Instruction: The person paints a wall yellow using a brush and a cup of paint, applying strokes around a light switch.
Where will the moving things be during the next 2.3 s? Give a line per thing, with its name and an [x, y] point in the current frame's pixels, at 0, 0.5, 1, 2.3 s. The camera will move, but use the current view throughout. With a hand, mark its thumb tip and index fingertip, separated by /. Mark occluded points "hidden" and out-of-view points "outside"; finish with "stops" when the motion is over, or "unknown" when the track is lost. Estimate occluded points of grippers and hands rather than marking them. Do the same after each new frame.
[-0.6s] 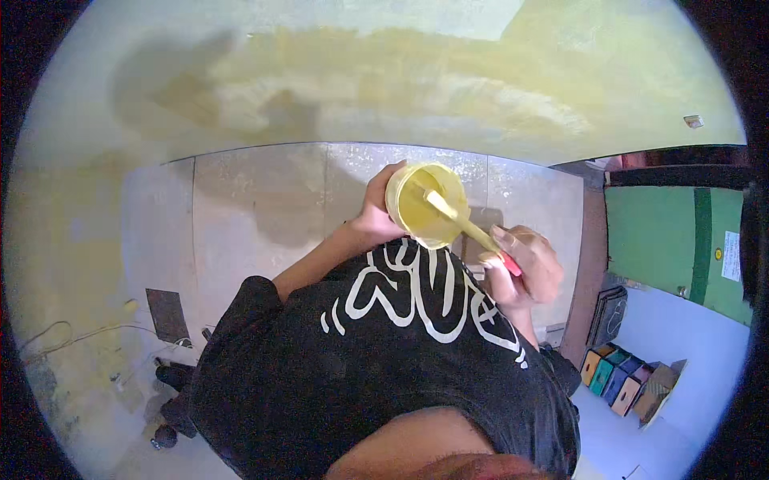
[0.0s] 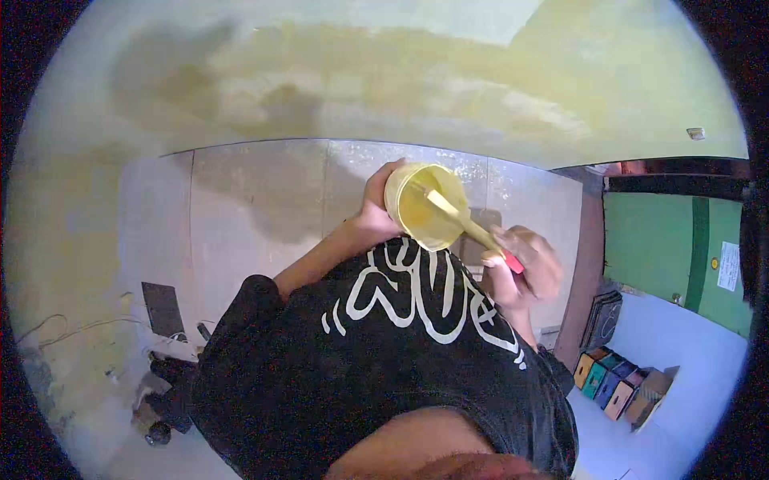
left hand: [426, 222]/[408, 164] [423, 232]/[409, 168] [429, 227]/[416, 170] [400, 187]/[426, 194]
right hand: [476, 253]/[498, 228] [471, 256]/[495, 231] [479, 261]/[505, 236] [467, 240]/[470, 233]

